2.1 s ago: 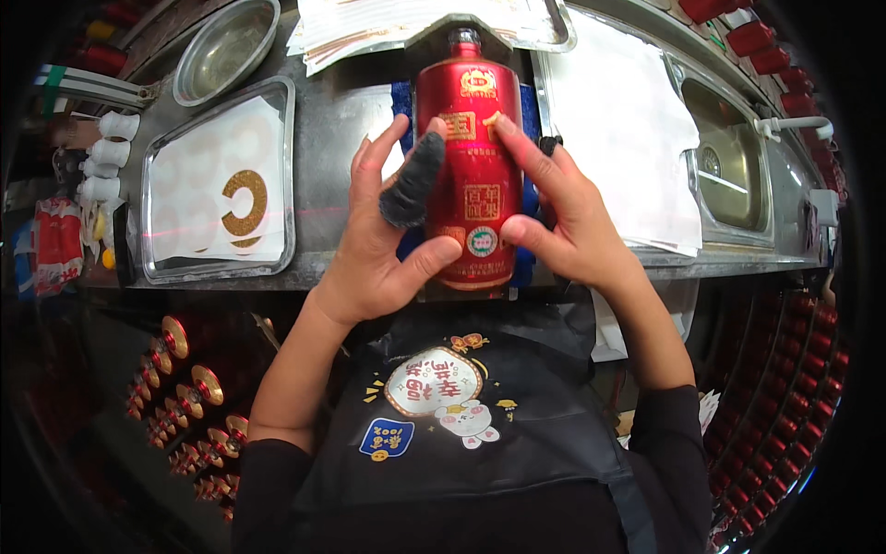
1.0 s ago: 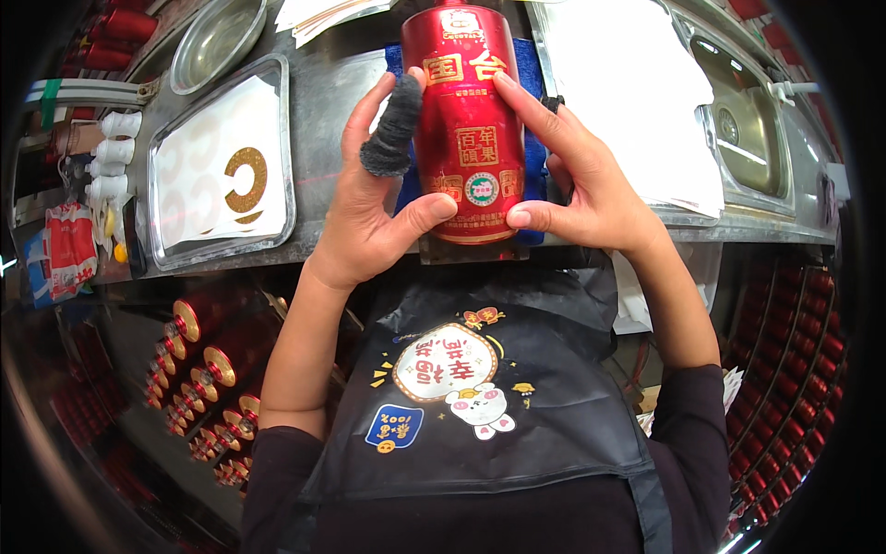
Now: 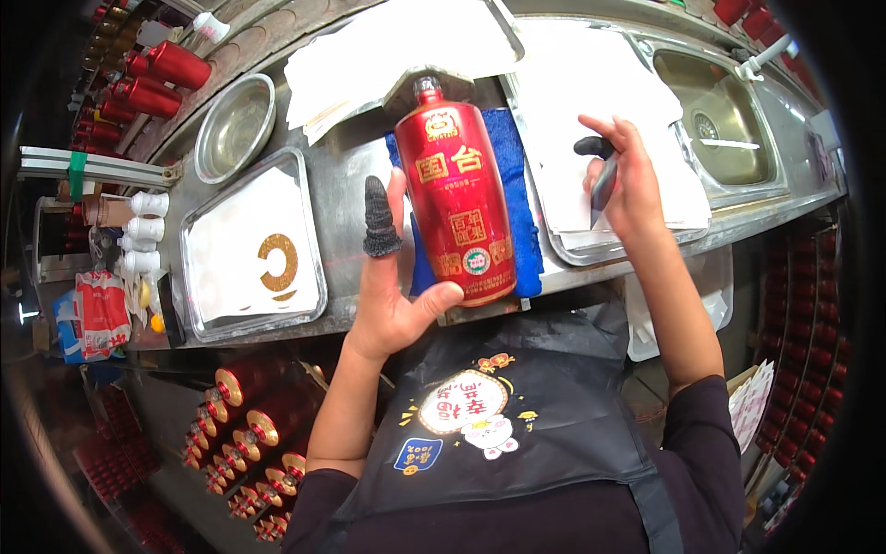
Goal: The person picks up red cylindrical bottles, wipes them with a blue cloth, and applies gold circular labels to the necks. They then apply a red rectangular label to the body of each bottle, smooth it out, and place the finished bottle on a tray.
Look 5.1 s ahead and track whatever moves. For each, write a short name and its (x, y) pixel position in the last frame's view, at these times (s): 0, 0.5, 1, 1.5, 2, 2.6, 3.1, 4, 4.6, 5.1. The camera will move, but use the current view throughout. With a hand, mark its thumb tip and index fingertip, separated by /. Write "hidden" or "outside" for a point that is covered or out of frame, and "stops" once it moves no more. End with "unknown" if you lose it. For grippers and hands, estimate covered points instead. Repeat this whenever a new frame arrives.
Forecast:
blue plastic scraper: (602, 190) (464, 58) (497, 222) (508, 85) (454, 351) (472, 308) (545, 238) (563, 242) (502, 279) (512, 325)
left hand: (468, 294)/(400, 180) (480, 300)/(408, 190) (487, 307)/(404, 198) (480, 296)/(403, 185) (414, 295)/(354, 207) (487, 294)/(412, 198) (486, 295)/(402, 195) (500, 294)/(487, 248) (476, 283)/(387, 221) (512, 298)/(427, 208)
right hand: (592, 138)/(573, 121) (449, 97)/(438, 68) (514, 161)/(522, 138) (485, 110)/(482, 90) (479, 349)/(487, 353) (477, 274)/(483, 264) (533, 228)/(550, 234) (540, 248)/(556, 234) (503, 302)/(480, 302) (521, 307)/(523, 295)

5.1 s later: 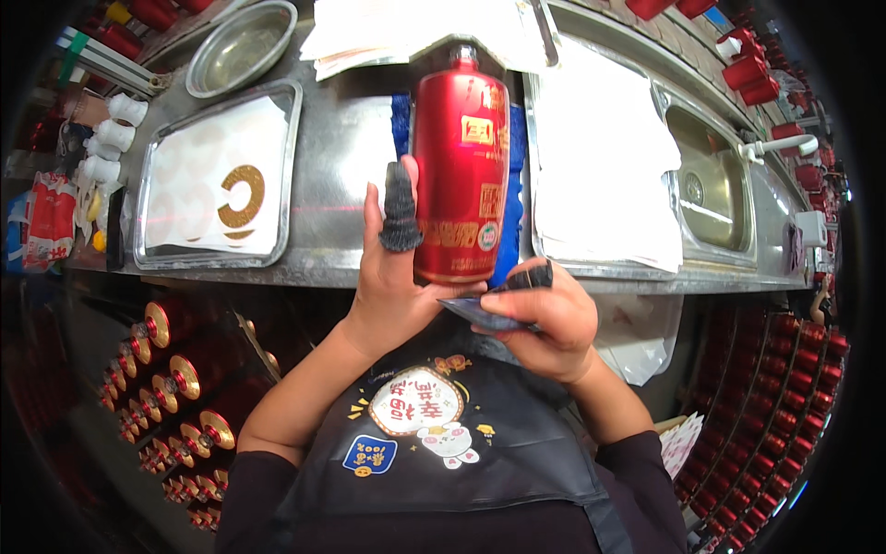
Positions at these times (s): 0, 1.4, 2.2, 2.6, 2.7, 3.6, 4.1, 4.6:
red bottle with gold lettering: (461, 169) (462, 171) (498, 158) (379, 449) outside (363, 550) outside hidden
blue plastic scraper: (480, 313) (535, 229) hidden hidden hidden hidden hidden (583, 303)
left hand: (483, 286)/(424, 172) (461, 255)/(443, 161) (480, 33)/(456, 47) (282, 469)/(273, 459) outside (330, 543)/(334, 547) (331, 552)/outside (168, 294)/(158, 286)
right hand: (491, 298)/(500, 283) (533, 232)/(546, 234) (493, 261)/(524, 155) (486, 370)/(415, 388) (428, 390)/(357, 443) (418, 336)/(344, 305) (433, 339)/(368, 300) (533, 287)/(506, 247)

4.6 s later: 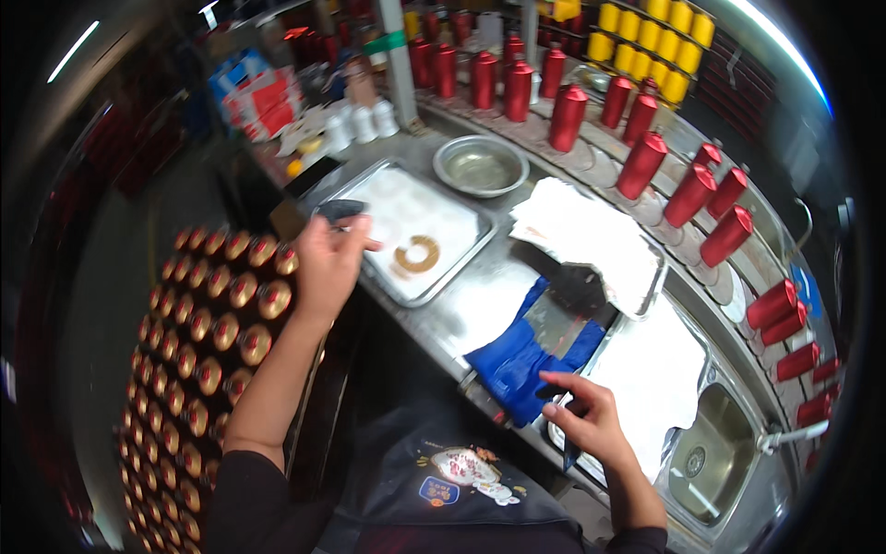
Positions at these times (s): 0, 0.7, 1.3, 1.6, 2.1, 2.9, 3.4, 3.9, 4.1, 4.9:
blue plastic scraper: (569, 446) (549, 433) (531, 422) hidden hidden hidden (636, 443) (657, 433) (699, 443) outside
plain red bottle: (568, 119) (605, 139) (483, 166) (476, 180) (499, 226) (508, 231) (499, 238) stops
white paper cover sheet: (644, 381) (644, 381) (644, 381) (644, 381) (644, 381) (644, 381) (640, 352) (665, 334) (706, 350) hidden
left hand: (362, 222)/(358, 215) (617, 124)/(592, 99) (443, 126)/(465, 146) (459, 155)/(452, 164) (509, 279)/(494, 212) (476, 290)/(466, 219) (466, 291)/(452, 219) (468, 294)/(461, 229) (469, 289)/(460, 229) (422, 223)/(410, 196)
right hand: (542, 412)/(542, 379) (580, 426)/(592, 410) (531, 372)/(537, 349) (506, 324)/(525, 292) (468, 295)/(521, 253) (568, 418)/(582, 395) (658, 403)/(656, 402) (666, 391)/(674, 391) (722, 400)/(724, 394) outside

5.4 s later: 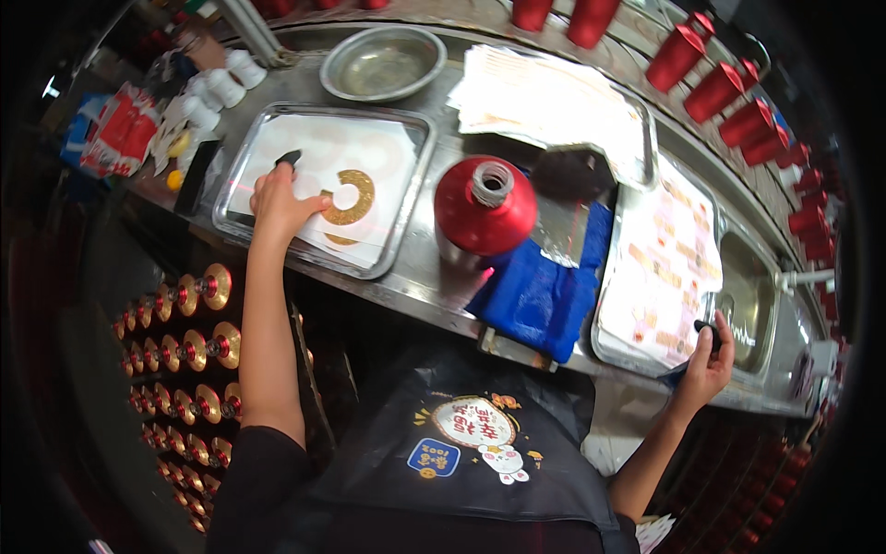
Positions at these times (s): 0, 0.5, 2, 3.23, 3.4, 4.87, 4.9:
blue plastic scraper: (674, 375) (665, 354) (520, 373) (525, 312) (523, 310) hidden hidden
plain red bottle: (485, 211) (485, 211) (485, 211) (502, 217) (500, 217) (502, 203) (502, 200)
gold C-shaped label: (349, 197) (312, 134) (512, 253) (507, 215) (505, 215) (507, 200) (507, 198)
left hand: (323, 201)/(293, 172) (295, 140)/(268, 129) (440, 274)/(405, 227) (471, 230)/(459, 159) (472, 230)/(461, 159) (520, 274)/(498, 244) (522, 275)/(501, 246)
right hand: (709, 331)/(720, 313) (688, 303)/(697, 283) (522, 292)/(553, 218) (527, 235)/(565, 169) (528, 230)/(562, 165) (543, 198)/(552, 141) (546, 197)/(550, 140)

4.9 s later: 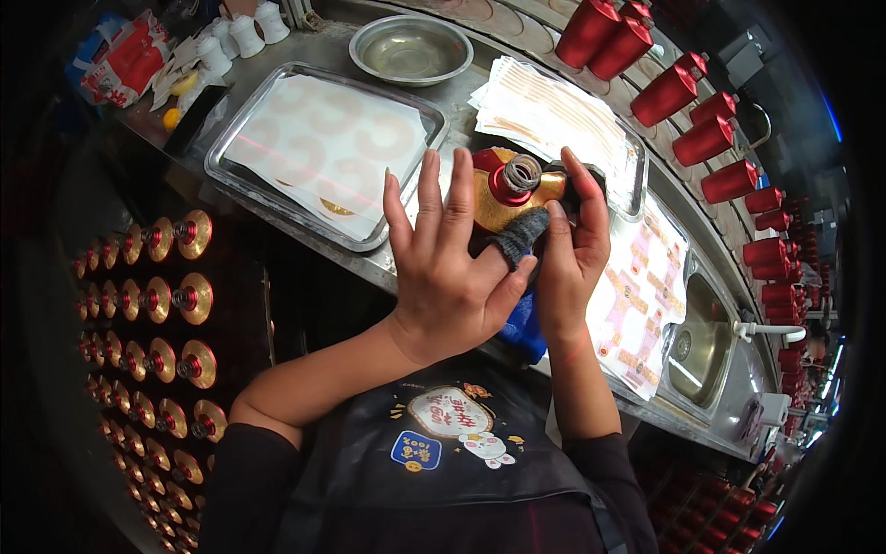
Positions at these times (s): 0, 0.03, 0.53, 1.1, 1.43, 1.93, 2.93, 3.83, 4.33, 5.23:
blue plastic scraper: hidden hidden hidden (509, 308) (496, 294) (492, 290) (530, 289) (530, 269) (512, 316) (499, 318)
plain red bottle: (509, 198) (510, 196) (488, 206) (474, 207) (481, 204) (486, 199) (479, 215) stops
gold C-shaped label: (512, 198) (513, 196) (489, 201) (473, 207) (483, 204) (489, 199) (475, 218) (466, 223) stops
left hand: (516, 266)/(499, 236) (518, 267)/(501, 237) (496, 261)/(490, 156) (470, 270)/(477, 156) (472, 201)/(474, 147) (478, 229)/(479, 150) (449, 254)/(492, 163) (463, 250)/(483, 186) stops
right hand: (550, 201)/(566, 153) (552, 200)/(565, 152) (531, 202)/(557, 144) (513, 229)/(555, 168) (511, 230)/(557, 183) (501, 215)/(552, 159) (539, 215)/(563, 172) (490, 245)/(499, 202) (488, 251)/(503, 200) (495, 228)/(497, 194)

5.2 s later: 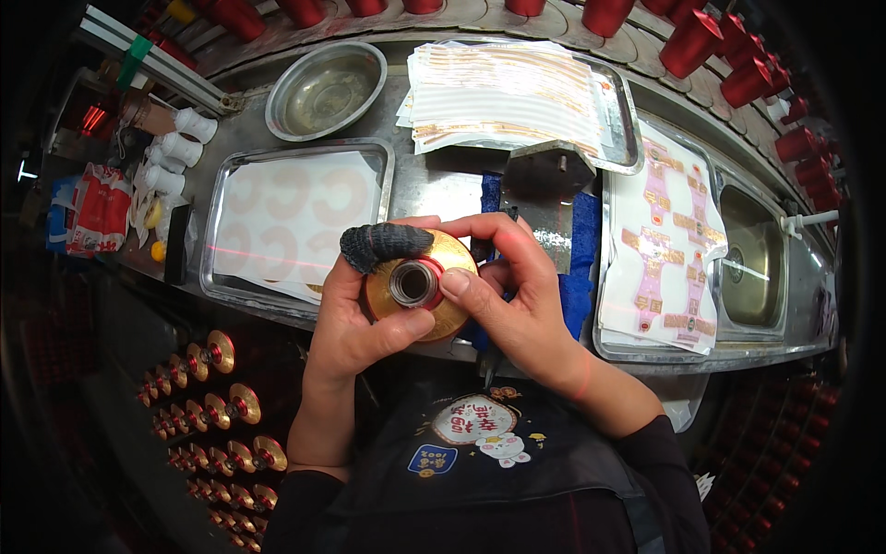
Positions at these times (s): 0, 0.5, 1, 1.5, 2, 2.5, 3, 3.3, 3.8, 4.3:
blue plastic scraper: (490, 371) (520, 356) (516, 350) (488, 371) (484, 374) (490, 373) (496, 364) (505, 344) (502, 341) (522, 267)
left hand: (425, 320)/(424, 235) (422, 317)/(420, 231) (424, 317)/(415, 232) (427, 315)/(417, 227) (429, 322)/(416, 226) (426, 321)/(415, 232) (443, 329)/(417, 229) stops
right hand: (458, 277)/(451, 234) (484, 286)/(463, 232) (489, 271)/(474, 241) (470, 293)/(485, 283) (451, 287)/(483, 261) (451, 281)/(478, 252) (456, 287)/(475, 249) (474, 260)/(472, 244) (457, 258)/(472, 236) (538, 177)/(503, 199)

